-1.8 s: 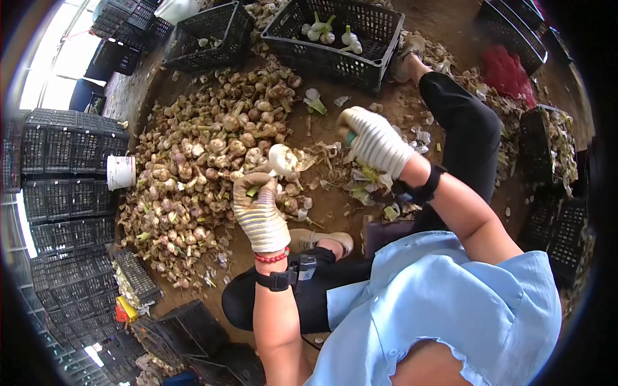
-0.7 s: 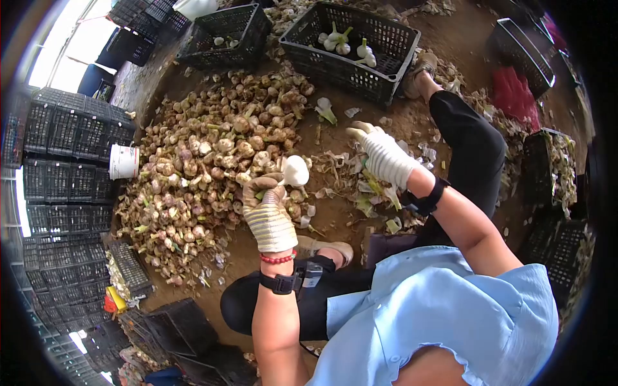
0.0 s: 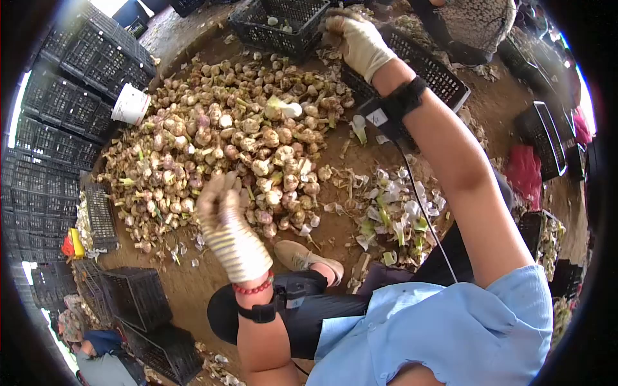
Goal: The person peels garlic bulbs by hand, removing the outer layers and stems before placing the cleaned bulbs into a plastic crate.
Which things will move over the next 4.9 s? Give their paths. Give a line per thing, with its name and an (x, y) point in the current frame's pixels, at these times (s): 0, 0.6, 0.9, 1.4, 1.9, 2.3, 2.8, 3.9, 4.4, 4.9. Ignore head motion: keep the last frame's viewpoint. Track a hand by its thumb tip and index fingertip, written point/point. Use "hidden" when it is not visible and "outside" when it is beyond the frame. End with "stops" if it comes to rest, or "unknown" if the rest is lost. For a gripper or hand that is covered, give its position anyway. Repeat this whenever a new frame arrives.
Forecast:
peeled white garlic bulb with green stem: (290, 110) (313, 98) stops
garlic bulb with stem: (304, 166) (304, 166) (283, 151) (333, 162) (370, 175) (374, 194) (376, 188) (368, 192) (368, 196) (378, 198)
left hand: (234, 191)/(227, 176) (231, 193)/(228, 180) (249, 182)/(246, 171) (340, 178)/(312, 156) (362, 191)/(351, 161) (355, 198)/(353, 174) (365, 196)/(345, 163) (337, 178)/(333, 171) (347, 178)/(341, 171) (362, 187)/(350, 180)
right hand: (326, 36)/(322, 25) (307, 182)/(313, 167) (289, 176)/(287, 157) (351, 163)/(327, 156) (449, 146)/(426, 138) (374, 174)/(360, 172) (375, 178)/(374, 176) (384, 183)/(373, 183) (373, 200)/(364, 181) (369, 202)/(368, 183)

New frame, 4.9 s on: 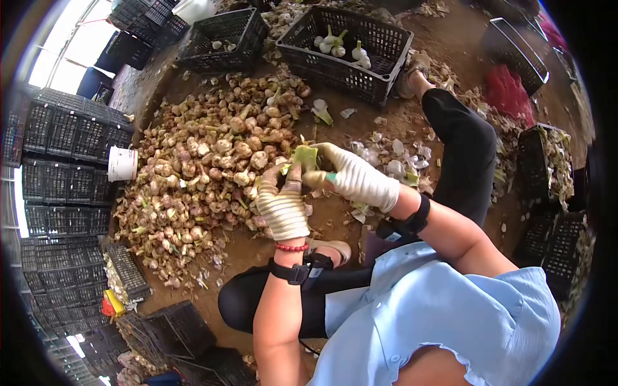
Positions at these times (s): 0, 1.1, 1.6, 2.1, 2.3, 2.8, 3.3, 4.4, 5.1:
garlic bulb with stem: (303, 168) (300, 156) (311, 161) (310, 170) (324, 176) (317, 179) (322, 186) (329, 214) (305, 220)
left hand: (297, 164)/(289, 162) (284, 166)/(290, 151) (314, 172)/(304, 149) (318, 182)/(297, 156) (327, 190)/(308, 157) (328, 188)/(308, 159) (330, 195)/(312, 161) (334, 213)/(315, 181) (319, 223)/(294, 194)
right hand: (308, 175)/(308, 158) (369, 158)/(356, 143) (321, 165)/(315, 149) (340, 167)/(326, 155) (336, 148)/(331, 139) (343, 182)/(340, 173) (351, 165)/(343, 153) (363, 171)/(361, 162) (338, 220)/(332, 213)

